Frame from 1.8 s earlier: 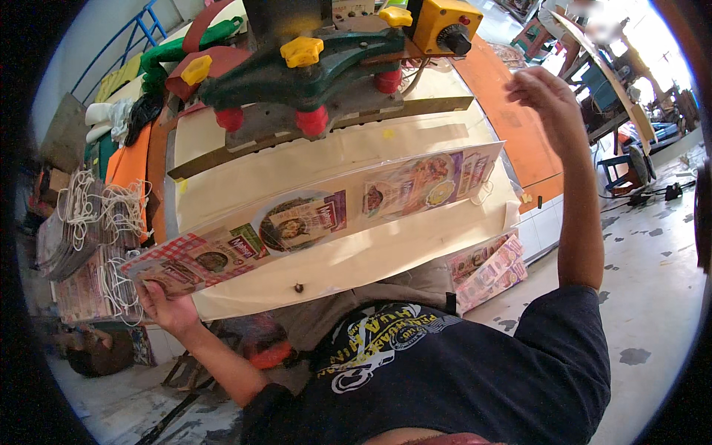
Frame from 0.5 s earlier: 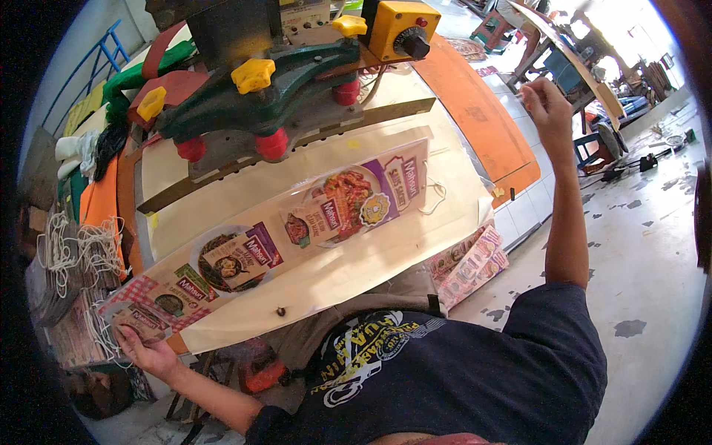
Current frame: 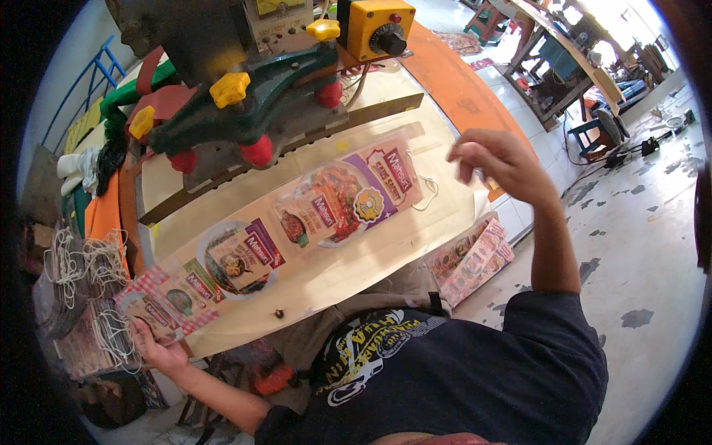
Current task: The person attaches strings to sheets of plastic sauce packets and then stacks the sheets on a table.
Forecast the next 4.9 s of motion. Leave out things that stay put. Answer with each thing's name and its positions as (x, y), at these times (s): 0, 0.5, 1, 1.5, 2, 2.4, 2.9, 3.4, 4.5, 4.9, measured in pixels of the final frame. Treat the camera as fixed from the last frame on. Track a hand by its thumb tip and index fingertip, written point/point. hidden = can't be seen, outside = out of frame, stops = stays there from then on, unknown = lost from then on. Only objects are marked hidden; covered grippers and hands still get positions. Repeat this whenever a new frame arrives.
long printed sauce sachet sheet: (267, 241) (267, 301) (308, 336) (307, 339) (310, 346) (322, 371) (319, 377) (397, 353) (435, 228) (373, 220)
left hand: (136, 324)/(133, 307) (142, 357)/(137, 344) (262, 278)/(259, 266) (336, 252)/(319, 242) (349, 308)/(330, 295) (374, 365)/(365, 350) (382, 367)/(367, 355) (384, 396)/(363, 382) (48, 325)/(55, 329) (172, 408)/(167, 389)
right hand: (461, 154)/(459, 165) (430, 168)/(409, 179) (371, 226)/(384, 239) (371, 249)/(381, 250) (389, 305)/(384, 280) (407, 332)/(397, 315) (399, 335)/(373, 327) (414, 337)/(382, 341) (543, 135)/(527, 123) (488, 153)/(475, 156)

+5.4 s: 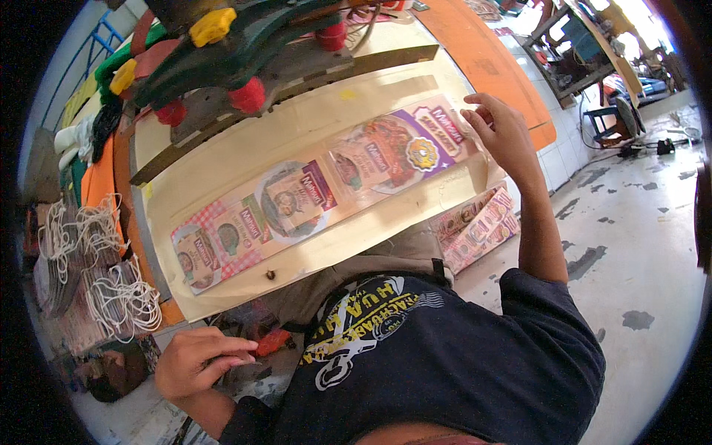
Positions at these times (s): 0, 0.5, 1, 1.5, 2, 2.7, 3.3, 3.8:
long printed sauce sachet sheet: (80, 325) (80, 325) (80, 325) (80, 325) (80, 325) (75, 328) (76, 328) (135, 305)
left hand: (242, 365)/(251, 347) (302, 338)/(308, 327) (360, 299)/(374, 275) (261, 306)/(245, 301) (104, 325)/(90, 312) (104, 329)/(88, 313) (99, 333)/(87, 322) (332, 311)/(321, 298)
right hand: (469, 113)/(473, 106) (464, 202)/(456, 190) (414, 295)/(404, 291) (402, 235)/(399, 229) (402, 219)/(403, 215) (401, 226)/(398, 221) (395, 242)/(390, 235) (301, 234)/(278, 219)

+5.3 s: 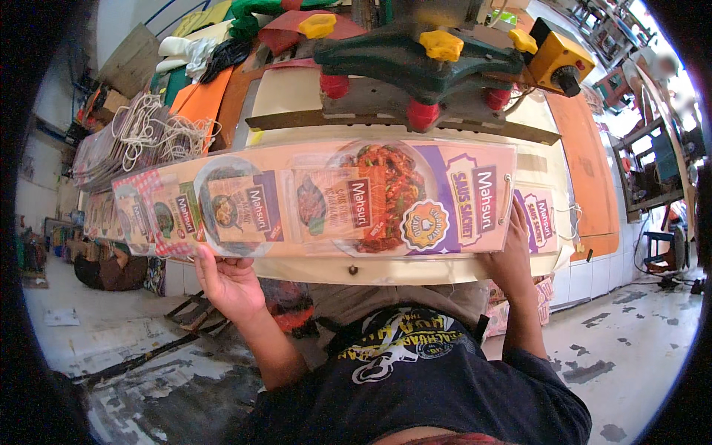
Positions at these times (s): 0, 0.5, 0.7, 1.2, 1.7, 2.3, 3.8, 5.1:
long printed sauce sachet sheet: (265, 206) (320, 209) (353, 199) (414, 207) (461, 285) (410, 203) (423, 162) (419, 163)
left hand: (194, 250)/(205, 235) (231, 248)/(236, 220) (228, 241)/(237, 215) (179, 239)/(189, 206) (232, 252)/(246, 219) (253, 197)/(247, 176) (263, 159)/(258, 145) (266, 159)/(263, 142)
right hand: (477, 238)/(481, 206) (553, 212)/(537, 191) (541, 215)/(538, 190) (575, 203)/(564, 192) (579, 201)/(558, 196) (567, 190)/(554, 188) (532, 171)/(531, 161) (534, 169)/(532, 161)

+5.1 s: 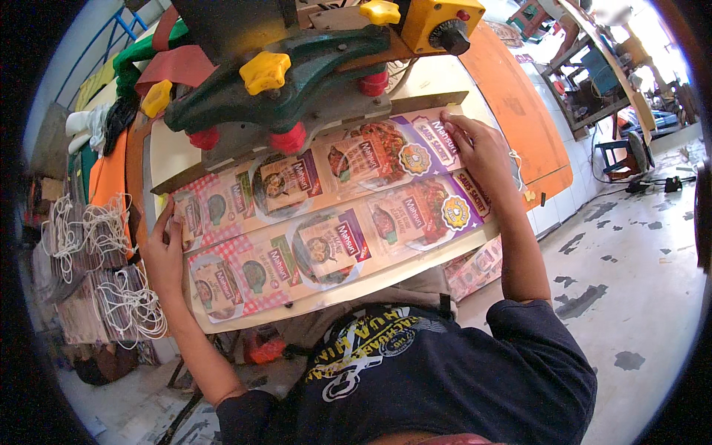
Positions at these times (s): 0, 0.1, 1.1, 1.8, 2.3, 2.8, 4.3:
long printed sauce sachet sheet: (307, 176) (308, 174) (315, 168) (319, 166) (306, 176) stops
left hand: (176, 217)/(169, 199) (177, 215)/(169, 199) (183, 217)/(175, 203) (184, 215)/(179, 203) (179, 217)/(169, 203) (178, 221)/(169, 205) (204, 269)/(197, 256)
right hand: (451, 128)/(448, 119) (452, 129)/(449, 120) (455, 124)/(453, 116) (454, 121)/(452, 115) (453, 124)/(450, 116) (452, 127)/(449, 119) (457, 181)/(455, 167)

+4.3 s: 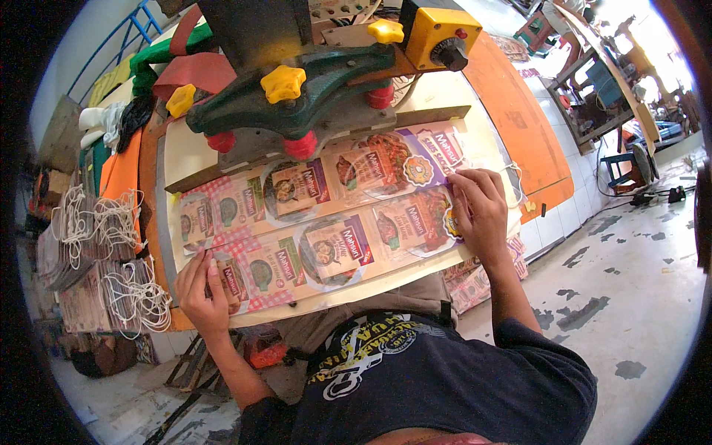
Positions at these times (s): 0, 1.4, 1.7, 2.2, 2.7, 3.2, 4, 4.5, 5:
long printed sauce sachet sheet: (316, 181) (316, 181) (316, 181) (316, 181) (316, 181) (316, 181) (319, 181) (316, 182) (362, 199)
left hand: (211, 267)/(206, 254) (211, 267)/(206, 254) (210, 268)/(206, 253) (210, 268)/(206, 254) (203, 254)/(197, 240) (204, 238)/(194, 219) (177, 241)/(170, 222) (169, 243)/(168, 227) (175, 268)/(185, 251)

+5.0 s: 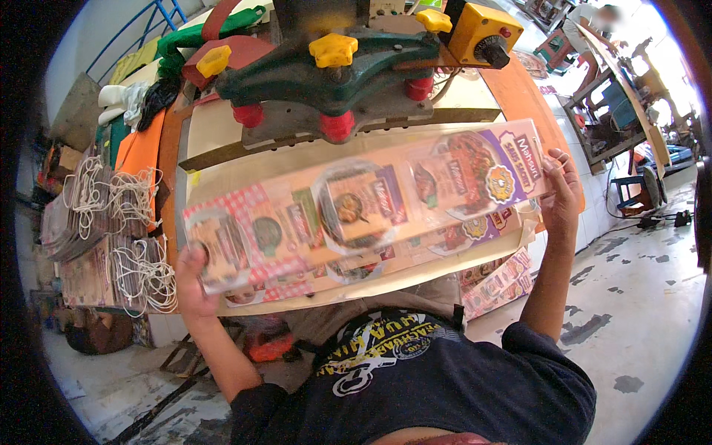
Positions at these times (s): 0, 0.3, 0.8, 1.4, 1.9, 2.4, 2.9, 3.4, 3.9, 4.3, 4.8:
long printed sauce sachet sheet: (389, 196) (458, 204) (482, 221) (481, 246) (493, 230) (500, 192) (365, 244) (337, 320) (336, 333) (341, 342) (345, 338)
left hand: (190, 248)/(202, 232) (258, 252)/(262, 229) (353, 250)/(366, 227) (382, 255)/(393, 235) (386, 251)/(394, 227) (309, 264)/(313, 239) (183, 317)/(187, 282) (160, 302)/(167, 283) (419, 234)/(398, 213) (416, 241)/(400, 227) (431, 302)/(408, 275)
right hand: (550, 164)/(551, 151) (574, 154)/(586, 134) (398, 198)/(383, 166) (362, 206)/(357, 191) (387, 154)/(391, 140) (525, 73)/(529, 78) (553, 142)/(530, 147) (484, 191)/(456, 202) (438, 246)/(435, 237) (436, 264)/(435, 251) (438, 303)/(439, 278)

